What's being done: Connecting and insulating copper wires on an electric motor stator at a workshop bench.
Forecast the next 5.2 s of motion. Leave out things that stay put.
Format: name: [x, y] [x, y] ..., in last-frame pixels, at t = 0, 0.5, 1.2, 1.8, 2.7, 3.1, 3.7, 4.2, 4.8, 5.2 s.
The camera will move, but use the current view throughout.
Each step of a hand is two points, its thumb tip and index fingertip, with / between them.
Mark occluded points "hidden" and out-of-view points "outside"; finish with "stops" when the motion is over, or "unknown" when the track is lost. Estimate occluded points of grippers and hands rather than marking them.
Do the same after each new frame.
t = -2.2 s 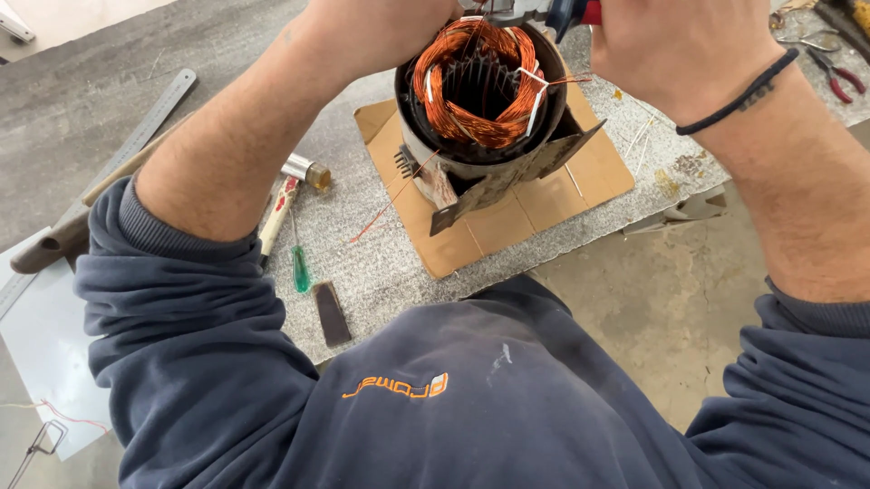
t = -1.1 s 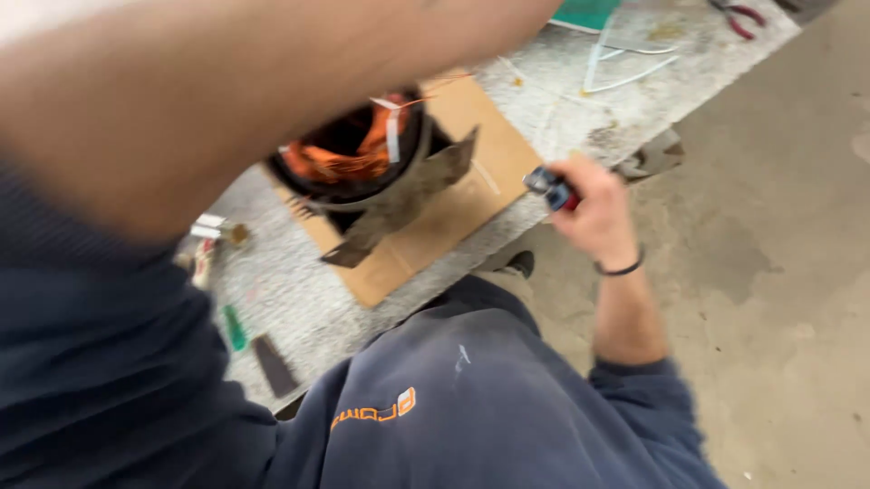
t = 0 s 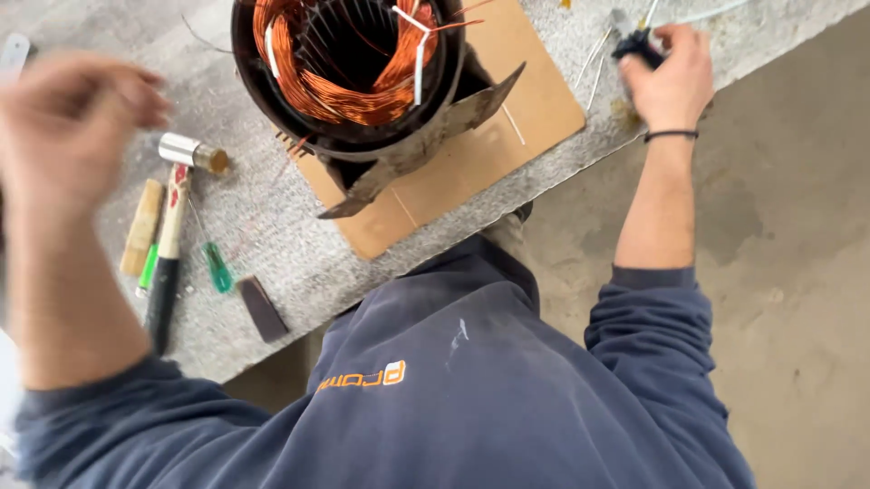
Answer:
red and blue cutting pliers: [636, 48] [612, 19] stops
motor stator with copper windings: [351, 61] [229, 125] [238, 62] [270, 87] [280, 52] stops
brown cardboard sheet: [449, 177] [381, 228] [322, 178] outside stops
white insulating sleeve: hidden hidden [429, 41] [416, 19] [474, 79] [280, 114] [125, 101] [126, 96] [152, 117] [197, 162]
left hand: [127, 64]/[142, 73] [191, 59]/[246, 48] [199, 83]/[230, 66] [281, 106]/[300, 93] [232, 130]/[213, 116] [151, 134]/[141, 121] [153, 164]/[142, 133] [148, 164]/[138, 131] [144, 169]/[137, 134] [158, 177]/[130, 146]
right hand: [626, 59]/[658, 34] [443, 197]/[473, 141] [379, 119]/[428, 30] [421, 23]/[432, 22] [478, 84]/[472, 77] [262, 120]/[280, 110] [85, 116]/[124, 79] [87, 122]/[126, 77] [112, 131]/[135, 86] [175, 151]/[149, 131]

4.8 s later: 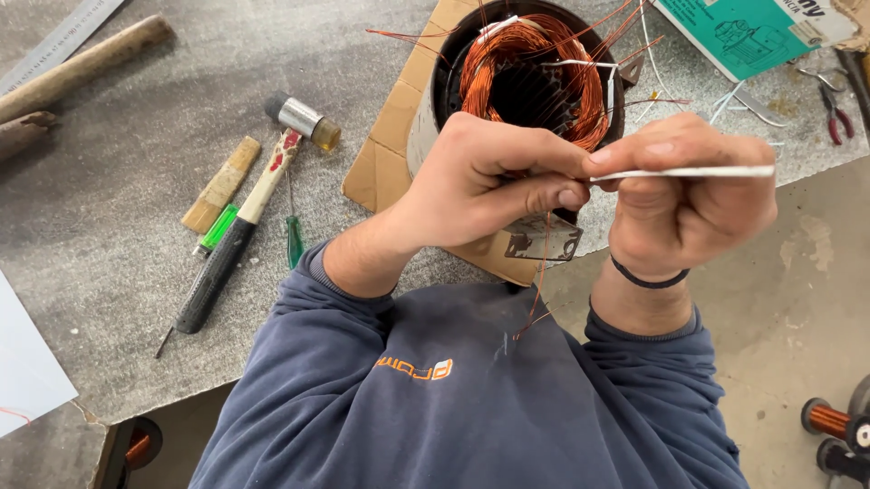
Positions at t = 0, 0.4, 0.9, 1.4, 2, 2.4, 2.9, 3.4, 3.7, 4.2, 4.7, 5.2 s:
white insulating sleeve: [682, 173] [686, 216] [695, 208] [685, 204] [614, 198] [639, 196] [629, 190] [626, 195] [629, 201] [619, 198] [603, 190] [612, 186]
left hand: [576, 195]/[588, 166] [584, 206]/[597, 177] [595, 207]/[604, 177] [576, 199]/[584, 185] [596, 209]/[603, 191] [590, 202]/[597, 186] [592, 200]/[601, 181] [585, 200]/[591, 183] [579, 203]/[589, 186] [578, 208]/[583, 190] [584, 199]/[587, 186] [573, 194]/[569, 183]
right hand: [645, 172]/[667, 142] [637, 195]/[669, 181] [650, 206]/[656, 182] [645, 197]/[654, 176] [631, 223]/[645, 200] [644, 211]/[656, 189] [639, 209]/[650, 185] [633, 220]/[640, 187] [646, 213]/[651, 194] [641, 216]/[643, 189] [648, 219]/[626, 187] [634, 207]/[634, 183]

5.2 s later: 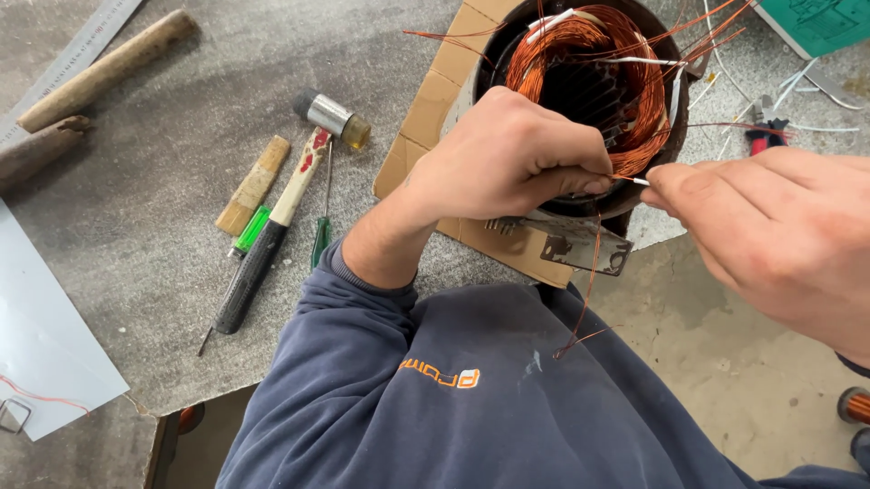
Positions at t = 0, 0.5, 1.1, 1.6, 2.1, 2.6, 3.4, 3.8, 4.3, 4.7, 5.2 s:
white insulating sleeve: [642, 182] [625, 183] [622, 180] [626, 184] [607, 178] [622, 183] [615, 183] [599, 181] [612, 180] [587, 177] [608, 209]
left hand: [599, 190]/[594, 178] [599, 195]/[595, 177] [596, 189]/[591, 178] [587, 196]/[587, 179] [597, 190]/[594, 174] [585, 193]/[587, 176] [580, 190]/[576, 176] [587, 197]/[582, 176] [565, 190]/[566, 172] [571, 191]/[569, 171] [541, 198]/[558, 179]
right hand: [665, 205]/[666, 179] [661, 213]/[647, 178] [677, 212]/[643, 162] [648, 208]/[646, 176] [644, 195]/[636, 174] [649, 199]/[653, 178] [658, 207]/[636, 173] [642, 192]/[635, 175] [661, 208]/[636, 170] [630, 183]/[623, 170] [594, 218]/[613, 200]

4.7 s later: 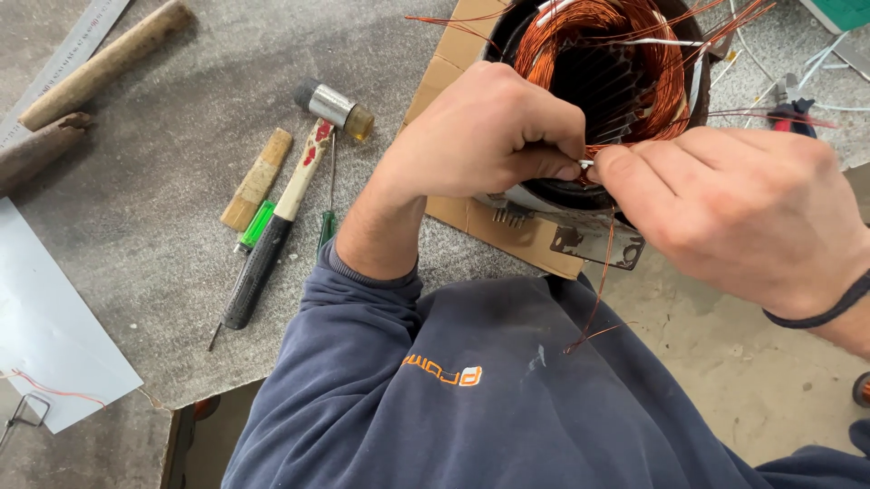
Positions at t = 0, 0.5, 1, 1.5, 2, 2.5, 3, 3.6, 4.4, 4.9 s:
white insulating sleeve: [589, 163] [611, 197] [585, 220] [554, 263] [554, 266] [547, 254] [549, 272] [542, 249] [549, 264] [548, 262]
left hand: [572, 179]/[570, 157] [541, 186]/[559, 166] [537, 210]/[555, 189] [526, 234]/[543, 237] [524, 225]/[546, 224] [516, 223]/[535, 225] [512, 222]/[529, 215] [513, 229]/[527, 221] [516, 215]/[528, 205] [526, 211]/[518, 200]
right hand: [635, 169]/[627, 155] [596, 207]/[616, 187] [551, 205]/[572, 182] [535, 284]/[542, 269] [536, 282]/[557, 254] [539, 291]/[555, 278] [525, 273]/[540, 258] [538, 285]/[541, 281] [531, 267]/[538, 239] [530, 266]/[541, 239]

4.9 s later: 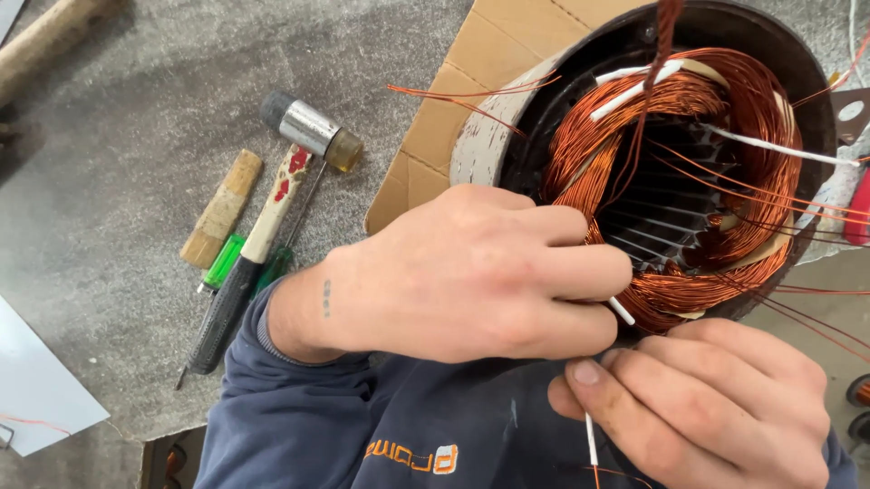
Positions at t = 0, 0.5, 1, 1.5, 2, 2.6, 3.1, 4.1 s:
white insulating sleeve: [589, 424] [587, 403] [590, 389] [589, 385] [581, 349] [572, 307] [581, 305] [565, 312]
left hand: [569, 339]/[561, 325] [542, 323]/[532, 304] [550, 309]/[556, 280] [560, 425]/[584, 432] [569, 426]/[593, 430] [596, 485]/[626, 486] [616, 455]/outside [574, 453]/[612, 488]
right hand: [556, 386]/[581, 371] [558, 376]/[586, 358] [581, 311]/[586, 297] [590, 303]/[573, 279] [586, 303]/[566, 272] [605, 344]/[596, 325] [607, 322]/[602, 306] [554, 287]/[562, 264]

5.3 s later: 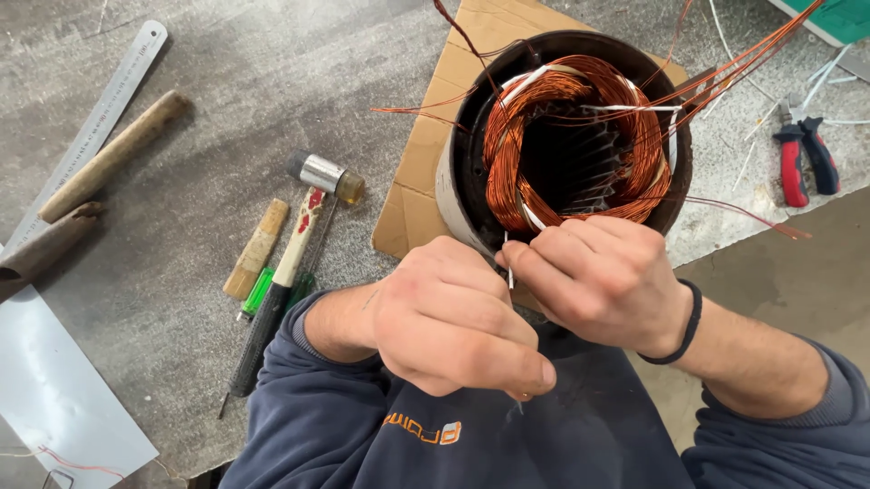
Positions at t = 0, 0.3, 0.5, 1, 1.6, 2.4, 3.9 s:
white insulating sleeve: [511, 276] [509, 272] [507, 276] [508, 280] [503, 277] [511, 256] [454, 262]
left hand: [523, 389]/[541, 378] [525, 398]/[540, 379] [524, 397]/[543, 379] [536, 410]/[542, 399] [530, 416]/[536, 401] [512, 351]/[524, 332] outside
right hand: [507, 264]/[514, 251] [501, 268]/[520, 252] [509, 273]/[511, 253] [523, 269]/[511, 246] [512, 263]/[503, 239] [516, 302]/[535, 294] [666, 266]/[672, 265]

